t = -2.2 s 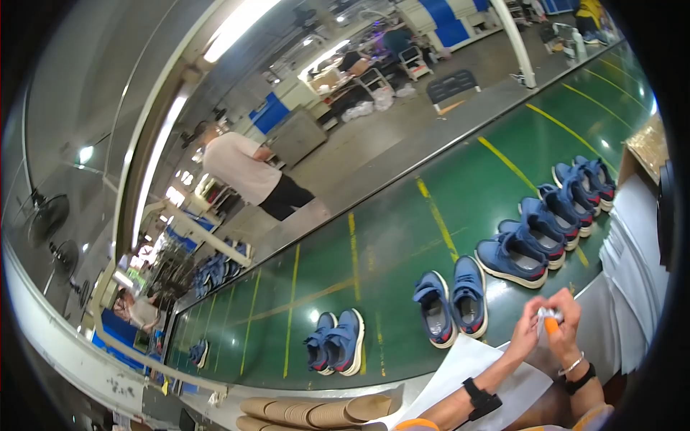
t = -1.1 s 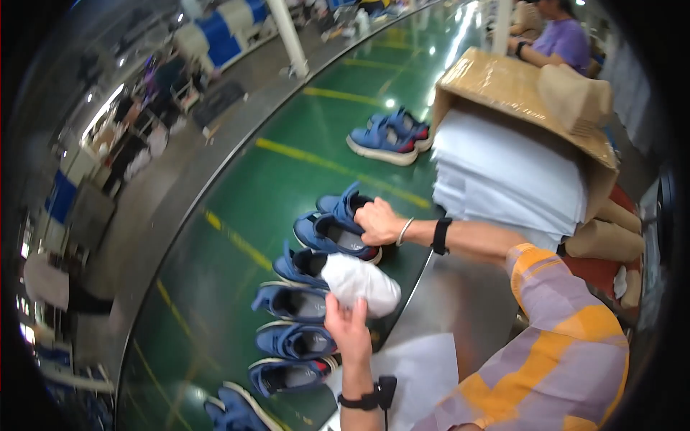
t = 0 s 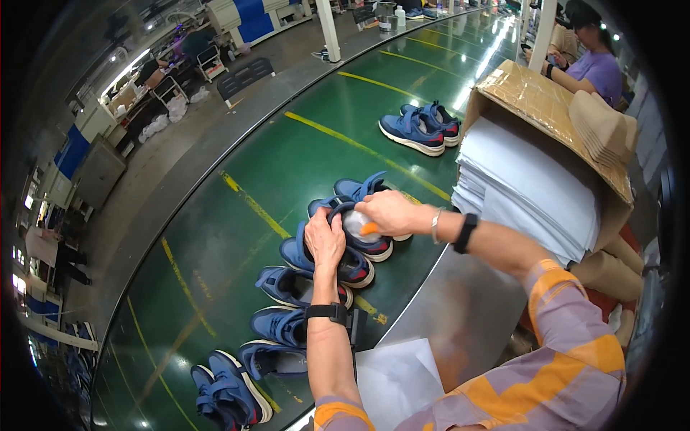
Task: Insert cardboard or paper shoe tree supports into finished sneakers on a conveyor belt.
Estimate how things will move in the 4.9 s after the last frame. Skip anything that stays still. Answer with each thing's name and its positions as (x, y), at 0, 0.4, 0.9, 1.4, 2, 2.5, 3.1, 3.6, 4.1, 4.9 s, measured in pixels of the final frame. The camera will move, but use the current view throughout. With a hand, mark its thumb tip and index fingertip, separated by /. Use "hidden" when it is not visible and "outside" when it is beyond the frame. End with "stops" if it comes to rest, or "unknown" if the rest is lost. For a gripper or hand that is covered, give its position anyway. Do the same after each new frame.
blue sneaker: (354, 227) (339, 226) (376, 194) stops
white paper-wrapped shoe support: (359, 224) (363, 209) (367, 192) stops
white tissue paper: (397, 383) (397, 383) (383, 407) (379, 392) (387, 414) (427, 386) (428, 365) outside (385, 424) (431, 375)
left hand: (336, 215)/(330, 214) (347, 218)/(341, 217) (304, 249)/(292, 231) outside (353, 430)/(338, 430) (383, 408)/(383, 415) outside outside outside (387, 399)/(375, 396)
right hand: (364, 239)/(364, 216) (377, 252)/(366, 232) (402, 424)/(383, 411) (386, 418)/(376, 412) outside (410, 428)/(397, 422) (391, 363)/(388, 360) outside outside (422, 349)/(410, 339)

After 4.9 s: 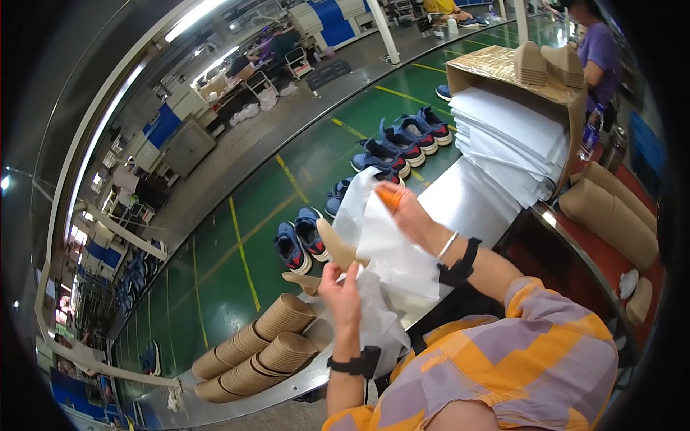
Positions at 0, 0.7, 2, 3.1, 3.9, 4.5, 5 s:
blue sneaker: (432, 125) (432, 125) (420, 123) (415, 151) (419, 155) (422, 153) (426, 149)
white tissue paper: (383, 237) (373, 189) (406, 196) (404, 146) (415, 142) hidden hidden
white tissue paper: (372, 323) (372, 323) (372, 323) (372, 323) (428, 257) (428, 259) (424, 255)
left hand: (357, 270)/(348, 264) (423, 222)/(423, 213) (415, 213)/(415, 207) (404, 213)/(395, 207) (400, 242)/(383, 228) (396, 246)/(381, 235) (393, 240)/(372, 227)
right hand: (371, 201)/(362, 190) (375, 186)/(398, 134) (439, 138)/(436, 133) (418, 159)/(421, 142) (428, 153)/(425, 135) (419, 153)/(412, 143) (423, 148)/(419, 134)

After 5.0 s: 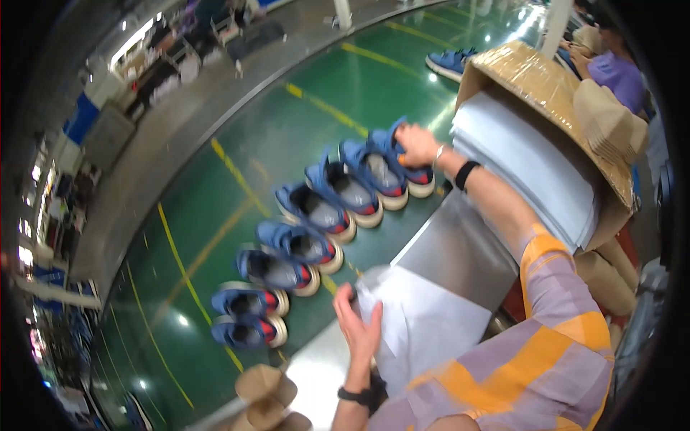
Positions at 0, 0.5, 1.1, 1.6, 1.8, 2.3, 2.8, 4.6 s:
blue sneaker: (316, 211) (316, 211) (316, 211) (316, 211) (316, 211) (316, 211) (316, 211) (341, 176)
white tissue paper: (418, 321) (407, 347) (357, 372) (319, 378) (327, 346) (410, 320) (384, 245) (361, 176)
brown cardboard shoe support: (260, 381) (260, 381) (248, 355) hidden hidden hidden hidden hidden
left hand: (378, 304)/(349, 288) (367, 337)/(346, 321) (255, 381)/(250, 377) (300, 368)/(312, 346) (391, 378)/(370, 353) (410, 285)/(398, 264) (386, 251)/(379, 239) (326, 167)/(310, 159)
right hand: (404, 158)/(398, 136) (385, 342)/(386, 309) (333, 340)/(310, 321) (314, 376)/(274, 363) (321, 319)/(313, 273) (436, 350)/(484, 271) (386, 271)/(405, 201) (374, 184)/(369, 151)

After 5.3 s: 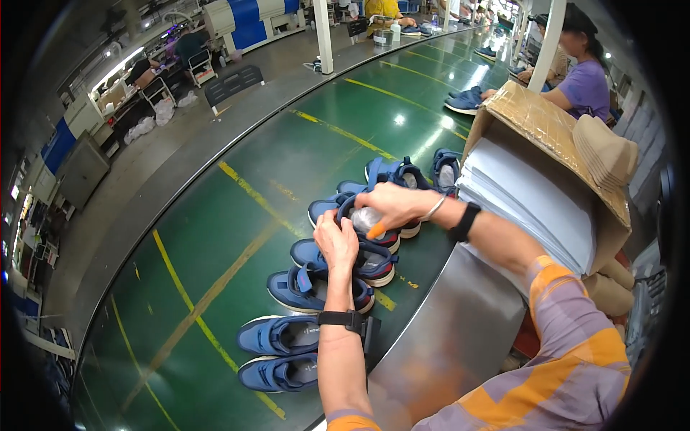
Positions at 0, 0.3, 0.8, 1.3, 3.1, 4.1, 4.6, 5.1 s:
blue sneaker: (354, 193) (354, 193) (365, 198) (303, 274) (380, 338) stops
blue sneaker: (351, 221) (355, 221) (349, 219) (274, 320) (320, 342) stops
blue sneaker: (356, 261) (356, 261) (331, 254) (261, 359) (301, 378) stops
blue sneaker: (313, 291) (313, 291) (312, 288) (232, 373) (268, 401) stops
blue sneaker: (280, 335) (280, 335) (280, 335) (210, 395) hidden (232, 391) stops
blue sneaker: (279, 373) (279, 373) (279, 373) (274, 418) (320, 423) stops
white tissue paper: (365, 220) (362, 215) (360, 216) (279, 313) (325, 347) stops
white tissue paper: hidden hidden hidden hidden (489, 200) (472, 219) (393, 348) (409, 366)
left hand: (341, 219)/(336, 212) (348, 217)/(344, 208) (389, 264)/(380, 245) (294, 376)/(289, 350) (408, 414)/(394, 412) (399, 390)/(370, 375) (441, 414)/(436, 380) (447, 368)/(434, 343)
right hand: (378, 221)/(369, 205) (366, 206)/(363, 192) (393, 256)/(390, 227) (321, 329)/(319, 323) (513, 208)/(509, 180) (457, 276)/(442, 279) (393, 403)/(401, 372) (438, 409)/(457, 387)

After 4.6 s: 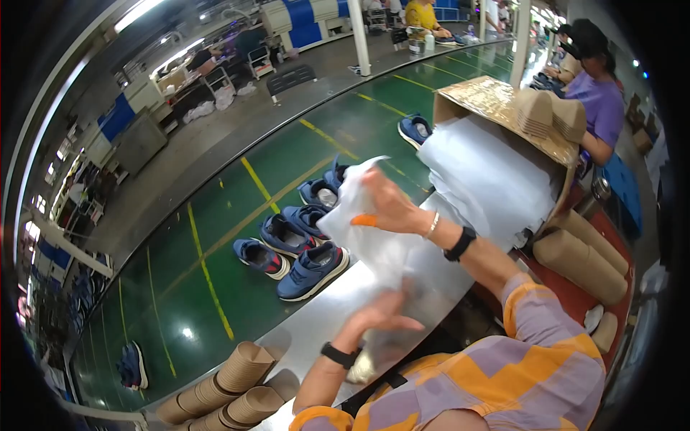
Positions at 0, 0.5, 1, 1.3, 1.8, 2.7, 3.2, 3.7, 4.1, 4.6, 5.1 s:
blue sneaker: (313, 270) (313, 270) (313, 270) (313, 270) (302, 272) (312, 242) stops
white tissue paper: (367, 221) (379, 243) (401, 240) (369, 207) (363, 179) (392, 151) stops
brown cardboard shoe support: hidden hidden hidden hidden hidden (264, 345) (290, 320) (400, 241) (398, 248) (373, 233) hidden
white tissue paper: hidden hidden hidden hidden hidden hidden hidden (479, 155) (478, 164) (421, 212) (380, 208)
left hand: (408, 313)/(406, 279) (397, 232)/(390, 215) (395, 236)/(387, 222) (371, 218)/(362, 207) (321, 275)/(317, 259) (270, 355)/(249, 336) (288, 346)/(266, 321) (400, 252)/(392, 247) (403, 254)/(399, 252) (381, 240)/(373, 230) (443, 295)/(439, 269)
right hand: (353, 234)/(352, 190) (380, 241)/(382, 207) (371, 219)/(376, 211) (384, 219)/(374, 189) (359, 184)/(361, 165) (327, 210)/(318, 201) (288, 311)/(289, 312) (462, 156)/(460, 141) (464, 175)/(462, 170) (417, 193)/(409, 181) (366, 213)/(367, 175)

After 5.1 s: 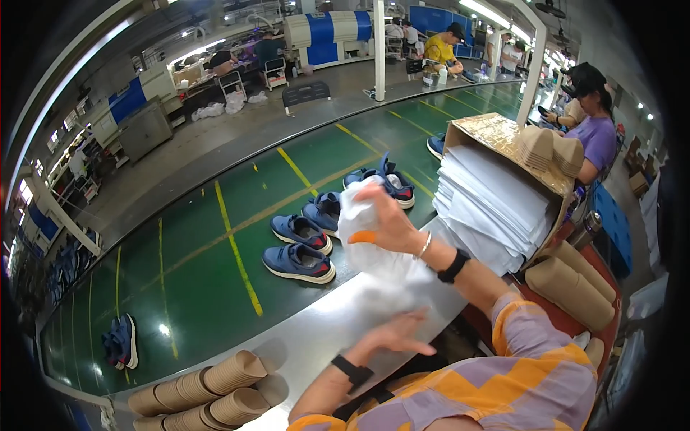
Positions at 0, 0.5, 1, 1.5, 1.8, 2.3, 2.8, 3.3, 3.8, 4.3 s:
blue sneaker: (333, 204) (333, 204) (333, 204) (333, 204) (333, 204) (333, 204) (339, 223) (322, 231) stops
blue sneaker: (321, 214) (321, 214) (321, 214) (340, 222) (341, 220) (342, 215) (312, 238) (296, 240) stops
blue sneaker: (301, 234) (301, 234) (301, 234) (301, 234) (301, 234) (301, 234) (282, 246) (267, 255) stops
blue sneaker: (299, 263) (299, 263) (299, 263) (299, 263) (299, 263) (299, 263) (272, 274) (262, 285) stops
white tissue paper: (372, 237) (394, 250) (367, 223) (341, 214) (341, 216) (345, 210) (316, 236) (295, 237) stops
brown cardboard shoe support: hidden hidden hidden hidden hidden hidden hidden (209, 412) (211, 414) (285, 368)
left hand: (426, 334)/(426, 307) (389, 241)/(390, 235) (364, 238)/(352, 224) (330, 207)/(315, 205) (329, 208)/(323, 205) (333, 220)/(324, 209) (303, 275)/(302, 250) (193, 389)/(187, 376) (217, 420)/(200, 405) (303, 368)/(292, 356)
right hand: (356, 240)/(363, 201) (394, 256)/(409, 221) (377, 244)/(381, 210) (350, 223)/(347, 202) (349, 220)/(345, 205) (360, 237)/(350, 216) (335, 255)/(335, 251) (264, 350)/(261, 346) (239, 423)/(238, 420) (361, 301)/(359, 294)

